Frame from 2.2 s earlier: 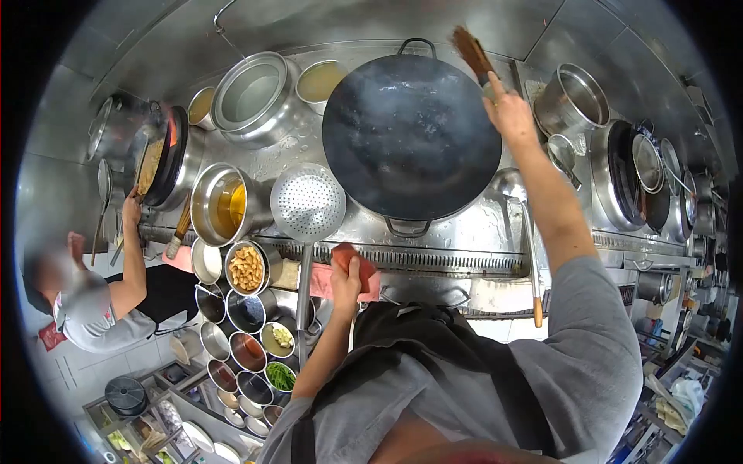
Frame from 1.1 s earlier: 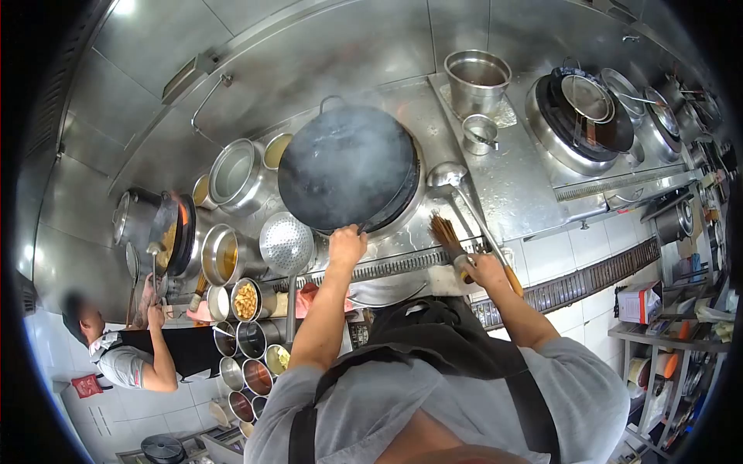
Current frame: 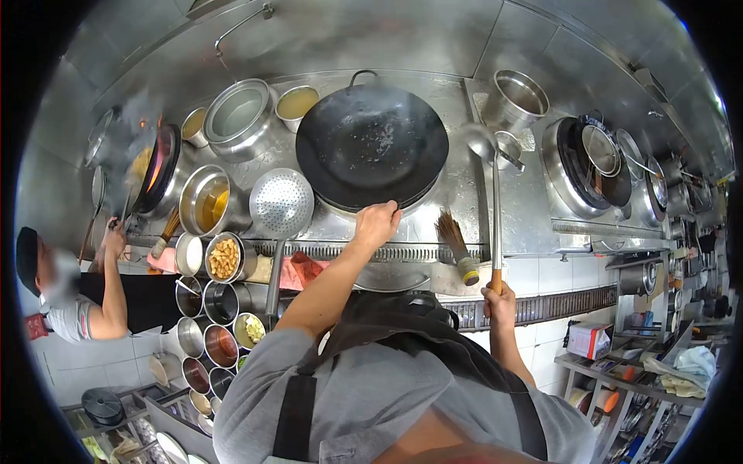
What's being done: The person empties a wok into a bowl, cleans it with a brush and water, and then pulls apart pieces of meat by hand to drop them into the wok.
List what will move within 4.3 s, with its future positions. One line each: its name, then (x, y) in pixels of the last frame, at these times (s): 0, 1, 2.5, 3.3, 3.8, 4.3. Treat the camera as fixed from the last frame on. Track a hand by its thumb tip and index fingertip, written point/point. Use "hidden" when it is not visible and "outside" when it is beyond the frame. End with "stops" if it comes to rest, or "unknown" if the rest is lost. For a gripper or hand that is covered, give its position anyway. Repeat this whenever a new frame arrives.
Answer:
bamboo wok brush: (457, 247) (457, 247) (457, 247) (457, 247) (459, 257) (500, 242)
steel ladle with wooden grip: (496, 203) (232, 155) (300, 17) (456, 144) (467, 189) (463, 184)
left hand: (400, 211)/(392, 213) (240, 184)/(230, 182) (306, 20)/(305, 23) (469, 160)/(460, 156) (480, 226)/(470, 206) (476, 209)/(467, 200)
right hand: (485, 289)/(488, 288) (438, 264)/(438, 265) (485, 358)/(482, 365) (503, 348)/(501, 354) (479, 276)/(490, 261) (528, 260)/(522, 252)

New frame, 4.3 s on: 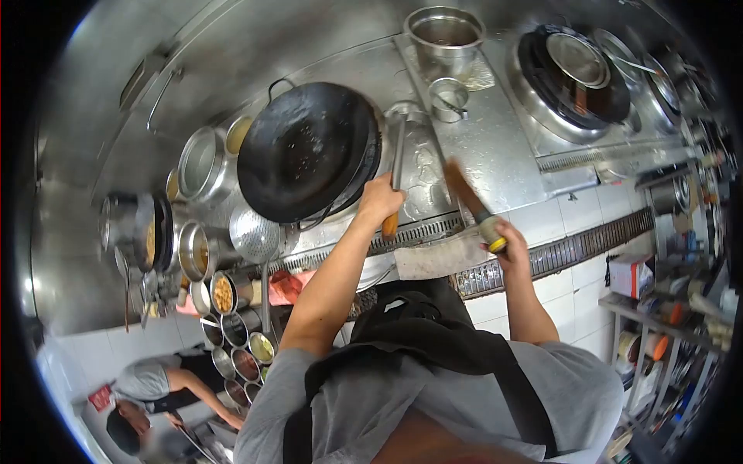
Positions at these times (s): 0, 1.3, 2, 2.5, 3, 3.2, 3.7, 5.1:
bamboo wok brush: (474, 205) (437, 237) (431, 223) (424, 220) (428, 224) stops
red cloth: (284, 287) (284, 287) (284, 287) (284, 287) (290, 287) (288, 287) (296, 290) (490, 272)
steel ladle with wooden grip: (398, 160) (442, 171) (442, 190) stops
mesh strainer with metal handle: (577, 59) (577, 59) (577, 59) (577, 59) (577, 59) (577, 59) (577, 59) (463, 17)
left hand: (401, 191)/(393, 181) (415, 213)/(412, 195) (342, 253)/(336, 259) (324, 215)/(320, 212) (279, 285)/(264, 278) (286, 287)/(274, 282) (299, 288)/(291, 279) (502, 265)/(486, 254)
right hand: (497, 225)/(492, 215) (466, 244)/(472, 222) (450, 256)/(454, 242) (428, 262)/(437, 239) (487, 332)/(500, 327) (488, 321)/(498, 316) (561, 199)/(566, 193) (527, 85)/(519, 88)

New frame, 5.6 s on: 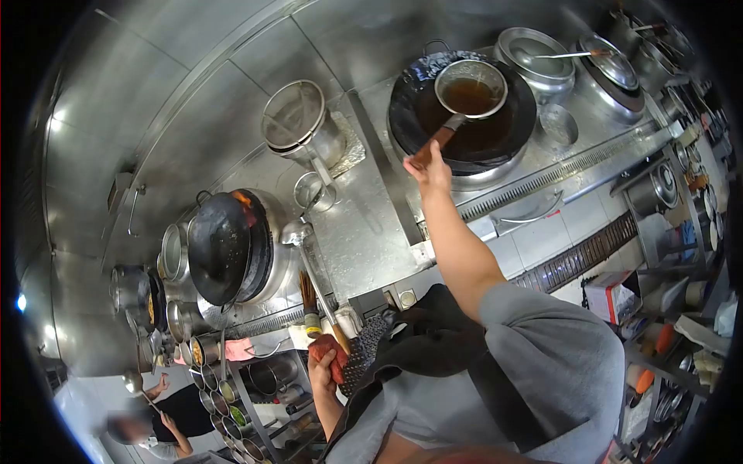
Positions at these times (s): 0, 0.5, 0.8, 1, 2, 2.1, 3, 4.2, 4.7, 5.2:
red cloth: (329, 355) (353, 288) (381, 277) (391, 289) (358, 302) (362, 305) (431, 276) (381, 347) (440, 234) (483, 167)
mesh strainer with metal handle: (293, 115) (293, 115) (293, 115) (293, 115) (293, 115) (293, 115) (293, 115) (289, 116) (475, 47) (576, 96)
mesh strainer with wooden handle: (470, 89) (523, 41) (571, 110) (561, 117) (562, 108) (562, 108) (581, 110) (566, 114) stops
left hand: (335, 354)/(327, 342) (360, 287)/(356, 274) (390, 274)/(385, 263) (399, 287)/(392, 277) (363, 296)/(355, 290) (367, 301)/(360, 294) (439, 275)/(429, 266) (384, 340)/(372, 335) (429, 212)/(435, 214) (467, 146)/(476, 152)
right hand: (436, 142)/(422, 152) (525, 141)/(526, 135) (561, 173)/(560, 173) (554, 181)/(552, 189) (399, 210)/(405, 209) (462, 222)/(464, 220) (568, 181)/(570, 186) (302, 174)/(302, 175) (559, 173)/(554, 160) (610, 229)/(608, 219)

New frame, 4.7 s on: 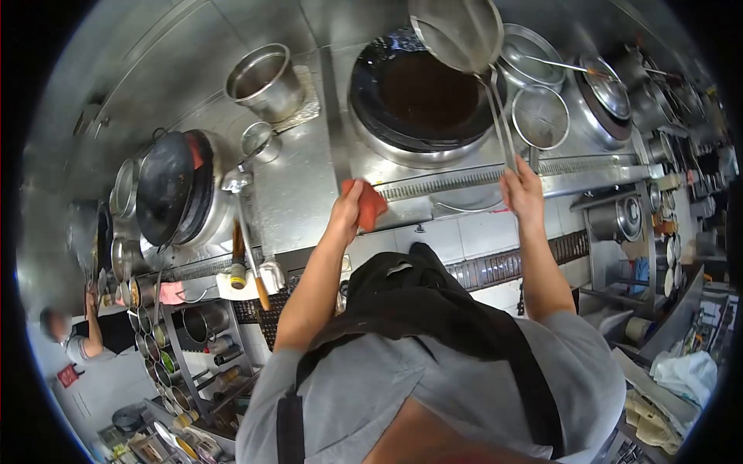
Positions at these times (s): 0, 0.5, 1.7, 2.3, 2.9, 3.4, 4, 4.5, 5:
red cloth: (366, 204) (428, 148) (338, 205) (171, 299) (131, 295) (124, 282) (112, 266) (113, 277) (142, 324)
mesh strainer with metal handle: (456, 28) (553, 102) (507, 70) (229, 88) (155, 186) (159, 185) (161, 192) (163, 174) (205, 118)
oily black wok: (427, 89) (428, 88) (382, 118) (171, 213) (126, 245) (128, 235) (118, 219) (115, 223) (122, 255)
left hand: (359, 180)/(367, 183) (419, 123)/(428, 131) (344, 204)/(336, 191) (175, 297)/(166, 293) (130, 289)/(125, 288) (122, 275)/(120, 274) (112, 261)/(110, 258) (112, 271)/(108, 269) (139, 321)/(136, 321)
right hand: (508, 170)/(506, 156) (553, 242)/(553, 231) (536, 224)/(538, 209) (304, 194)/(301, 178) (188, 227)/(191, 230) (189, 224)/(192, 227) (190, 233)/(193, 236) (191, 220)/(192, 220) (231, 150)/(228, 141)

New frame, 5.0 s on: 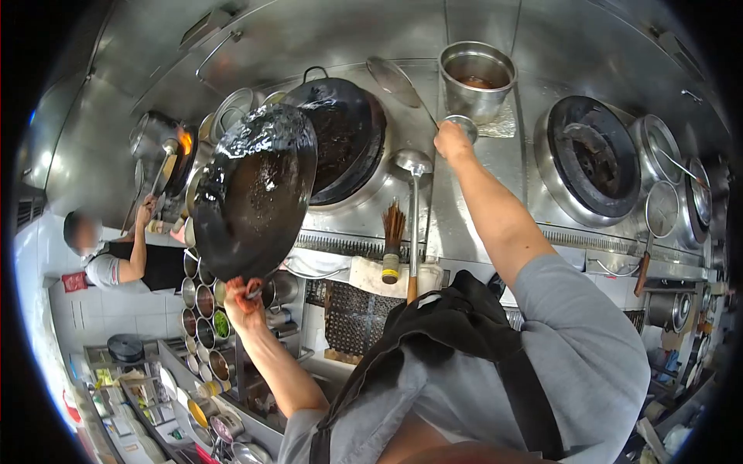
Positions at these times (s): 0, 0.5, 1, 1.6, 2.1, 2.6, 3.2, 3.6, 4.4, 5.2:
red cloth: (246, 292) (318, 226) (575, 127) (587, 208) (419, 296) (271, 260) (288, 206) (287, 208) (268, 245) (266, 249)
black wok: (329, 136) (329, 136) (329, 136) (329, 136) (329, 136) (329, 136) (301, 146) (304, 143) (314, 141) (314, 141)
mesh strainer with metal handle: (394, 81) (473, 55) (473, 55) (473, 55) (473, 55) (473, 55) (473, 54) (442, 45) (310, 145) (342, 91)
oily black wok: (255, 194) (389, 90) (602, 106) (617, 158) (610, 151) stops
left hand: (243, 288)/(235, 286) (313, 221)/(304, 196) (579, 117)/(574, 109) (597, 198)/(594, 200) (426, 295)/(421, 281) (257, 244)/(270, 243) (290, 202)/(290, 195) (281, 195)/(292, 199) (269, 251)/(258, 242) (230, 264)/(224, 254)
right hand: (445, 132)/(440, 121) (529, 136)/(521, 134) (586, 332)/(582, 340) (574, 325)/(571, 329) (527, 300)/(528, 302) (436, 310)/(440, 309) (513, 147)/(526, 135) (422, 157)/(424, 158) (316, 223)/(323, 211) (348, 194)/(354, 177)

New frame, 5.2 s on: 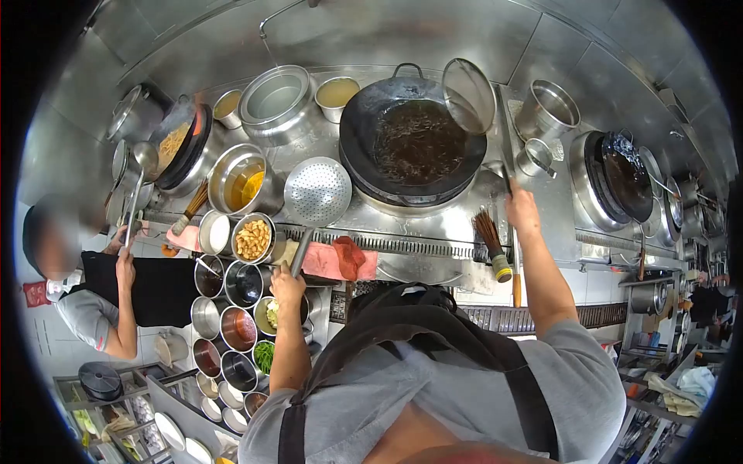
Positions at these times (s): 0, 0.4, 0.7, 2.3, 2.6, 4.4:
steel ladle with wooden grip: (514, 238) (514, 238) (514, 238) (514, 238) (514, 221) (368, 58)
mesh strainer with metal handle: (468, 96) (416, 116) (398, 126) (556, 97) stops
left hand: (297, 276)/(285, 264) (335, 286)/(335, 277) (347, 329)/(343, 325) (391, 302)/(385, 299) (389, 327)/(388, 326) (339, 355)/(343, 357)
right hand: (508, 195)/(509, 181) (456, 198)/(455, 186) (456, 208)/(451, 197) (600, 177)/(595, 179) (514, 291)/(520, 280) (375, 54)/(376, 56)

